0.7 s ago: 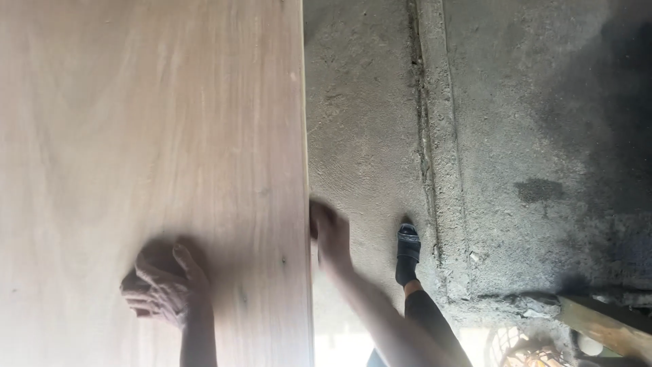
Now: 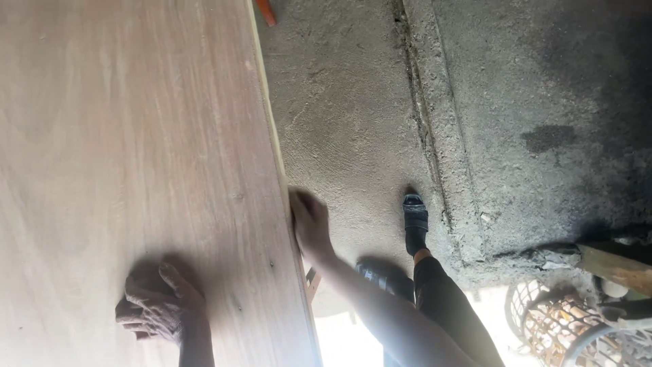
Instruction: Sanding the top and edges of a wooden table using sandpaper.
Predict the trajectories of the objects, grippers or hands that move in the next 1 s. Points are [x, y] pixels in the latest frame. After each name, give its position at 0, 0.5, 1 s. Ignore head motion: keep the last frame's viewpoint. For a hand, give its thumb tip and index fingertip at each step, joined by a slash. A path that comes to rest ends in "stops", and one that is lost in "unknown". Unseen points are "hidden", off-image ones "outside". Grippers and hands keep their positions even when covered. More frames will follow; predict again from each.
small piece of sandpaper: [294, 211] [288, 186] [296, 232]
right hand: [291, 194]/[280, 201] [291, 180]/[280, 183] [298, 216]/[289, 216]

